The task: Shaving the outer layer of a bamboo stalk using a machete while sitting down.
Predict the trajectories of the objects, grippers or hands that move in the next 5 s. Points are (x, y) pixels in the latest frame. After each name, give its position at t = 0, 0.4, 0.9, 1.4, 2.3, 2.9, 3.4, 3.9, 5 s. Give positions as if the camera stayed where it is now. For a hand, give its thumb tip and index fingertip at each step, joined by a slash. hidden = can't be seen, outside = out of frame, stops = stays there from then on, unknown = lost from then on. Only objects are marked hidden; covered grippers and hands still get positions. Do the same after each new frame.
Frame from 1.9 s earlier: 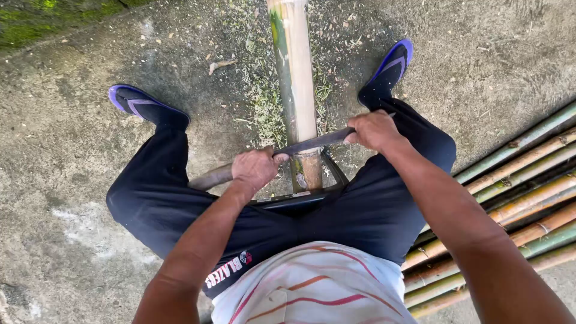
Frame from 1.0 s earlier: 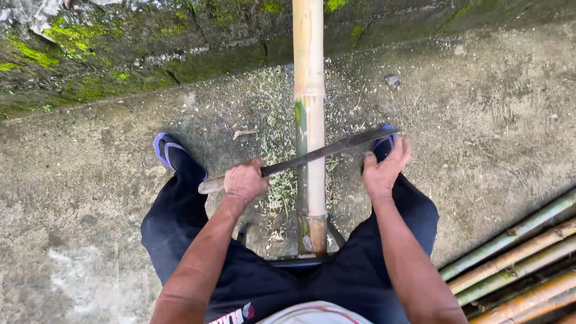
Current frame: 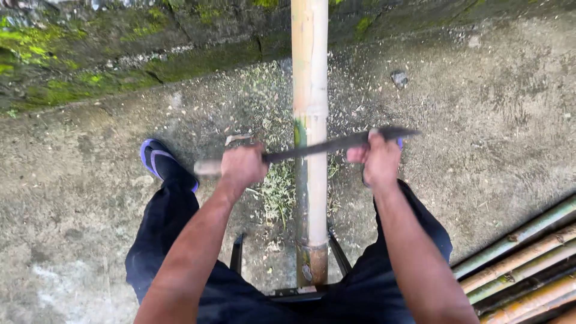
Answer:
machete with wooden handle: (307, 150) (311, 140) (312, 142) (306, 126) (314, 112) (318, 127) (323, 140) (325, 106) (304, 119)
left hand: (257, 156)/(256, 155) (261, 148)/(260, 148) (261, 145)/(260, 143) (267, 131)/(261, 125) (267, 132)/(263, 128) (274, 141)/(270, 139) (273, 145)/(272, 147) (278, 128)/(272, 127) (278, 128)/(262, 130)
right hand: (376, 123)/(364, 130) (378, 119)/(366, 122) (376, 122)/(369, 124) (378, 109)/(368, 116) (380, 105)/(369, 109) (387, 105)/(375, 110) (390, 117)/(381, 124) (393, 95)/(384, 101) (359, 105)/(352, 107)

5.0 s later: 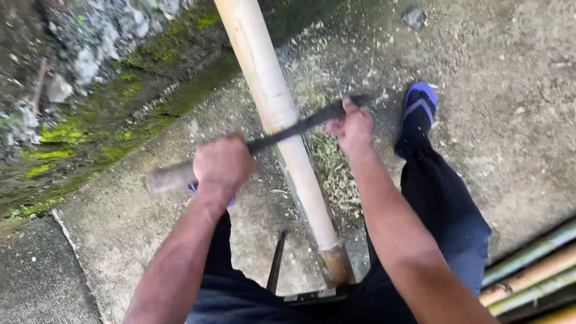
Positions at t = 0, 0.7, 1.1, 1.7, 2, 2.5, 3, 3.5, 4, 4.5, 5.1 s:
machete with wooden handle: (281, 136) (289, 137) (284, 105) (293, 112) (293, 108) (266, 98) (161, 156) (193, 147) (215, 145) (232, 171) (272, 158)
partly shaved bamboo stalk: (288, 146) (288, 146) (288, 146) (288, 146) (288, 146) (288, 146) (288, 103) (290, 96) (295, 88) (294, 90) (284, 102)
left hand: (249, 157)/(236, 162) (251, 152)/(236, 153) (252, 131)/(247, 130) (254, 138)/(246, 138) (257, 141)/(249, 139) (253, 170)/(246, 166) (226, 198)/(220, 204) (245, 196)/(236, 199) (243, 205)/(246, 210) (251, 224)/(254, 226) (260, 205)/(258, 207)
right hand: (346, 100)/(339, 105) (350, 88)/(346, 92) (355, 70)/(347, 79) (363, 72)/(355, 76) (360, 73)/(358, 75) (318, 118)/(333, 94) (309, 224)/(336, 201) (313, 223)/(329, 189) (318, 212)/(327, 182) (313, 213)/(330, 179) (326, 179)/(324, 174)

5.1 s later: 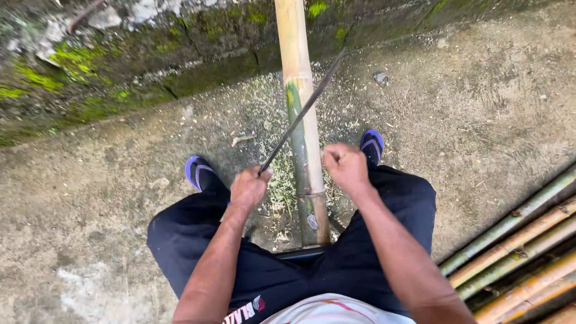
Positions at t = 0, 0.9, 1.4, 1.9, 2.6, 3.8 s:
machete with wooden handle: (288, 133) (293, 79) (295, 80) (298, 97) (293, 152) (282, 97)
left hand: (272, 169)/(265, 175) (273, 87)/(262, 98) (273, 91)/(263, 99) (278, 107)/(263, 116) (276, 159)/(262, 168) (262, 111)/(248, 118)
right hand: (326, 155)/(323, 154) (331, 75)/(337, 70) (333, 75)/(344, 66) (332, 89)/(342, 81) (325, 149)/(337, 139) (313, 87)/(323, 81)

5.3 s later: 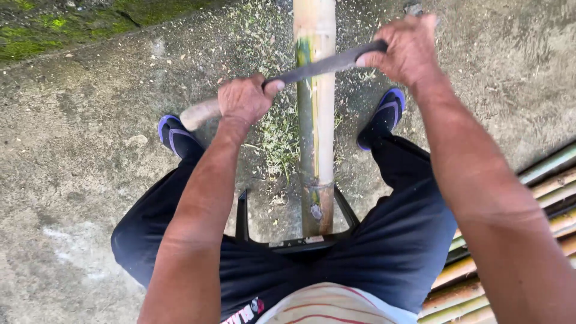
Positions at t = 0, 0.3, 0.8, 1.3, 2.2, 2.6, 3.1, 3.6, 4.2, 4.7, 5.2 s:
machete with wooden handle: (308, 70) (301, 166) (311, 34) (308, 99) (306, 37) (306, 45) (311, 21) (310, 41) (304, 149) (310, 129) (307, 172)
left hand: (283, 82)/(260, 97) (283, 172)/(262, 177) (285, 47)/(263, 58) (284, 105)/(262, 122) (283, 48)/(261, 66) (286, 44)/(264, 52) (288, 36)/(271, 47) (287, 51)/(267, 58) (286, 156)/(272, 160) (283, 136)/(270, 145) (290, 174)/(269, 184)
right hand: (360, 64)/(369, 56) (347, 167)/(364, 155) (370, 28)/(387, 22) (360, 97)/(375, 90) (362, 29)/(378, 25) (364, 37)/(381, 35) (372, 14)/(388, 11) (364, 35)/(379, 30) (350, 151)/(366, 133) (360, 129)/(376, 118) (349, 167)/(364, 153)

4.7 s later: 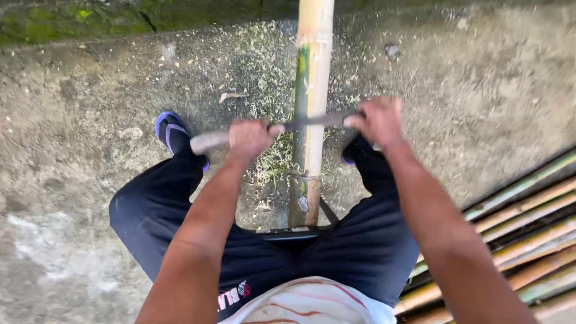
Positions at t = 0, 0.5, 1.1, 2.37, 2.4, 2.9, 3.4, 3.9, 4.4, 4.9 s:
machete with wooden handle: (301, 123) (296, 162) (296, 157) (297, 154) (298, 155) (297, 145) (296, 155) (302, 45) (298, 94) (294, 128)
left hand: (277, 126)/(264, 135) (280, 161)/(259, 171) (279, 158)/(259, 165) (278, 151)/(263, 154) (279, 157)/(264, 160) (279, 150)/(264, 154) (279, 161)/(264, 161) (287, 45)/(269, 49) (283, 96)/(267, 100) (274, 134)/(257, 138)
right hand: (346, 126)/(360, 119) (335, 161)/(348, 150) (334, 162)/(346, 150) (337, 149)/(348, 136) (336, 154)/(347, 140) (338, 151)/(348, 142) (338, 160)/(348, 148) (346, 54)/(359, 40) (340, 100)/(352, 90) (336, 129)/(347, 114)

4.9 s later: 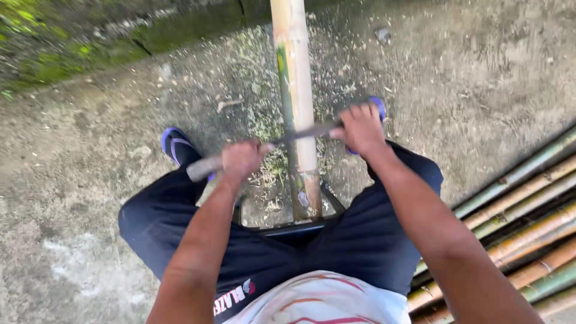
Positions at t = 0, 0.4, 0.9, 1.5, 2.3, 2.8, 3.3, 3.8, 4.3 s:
machete with wooden handle: (290, 138) (293, 168) (300, 169) (297, 116) (290, 45) (296, 39) (289, 29) (287, 44) (283, 92)
left hand: (271, 146)/(255, 152) (273, 174)/(265, 178) (285, 178)/(274, 181) (267, 135)/(258, 128) (248, 48)/(244, 49) (250, 53)/(249, 51) (256, 47)/(244, 46) (256, 32)/(245, 26) (269, 137)/(261, 132)
right hand: (332, 134)/(341, 118) (340, 167)/(347, 154) (346, 166)/(351, 152) (359, 93)/(360, 90) (355, 19)/(352, 11) (358, 16)/(354, 5) (357, 24)/(354, 10) (355, 32)/(348, 17) (332, 89)/(356, 56)

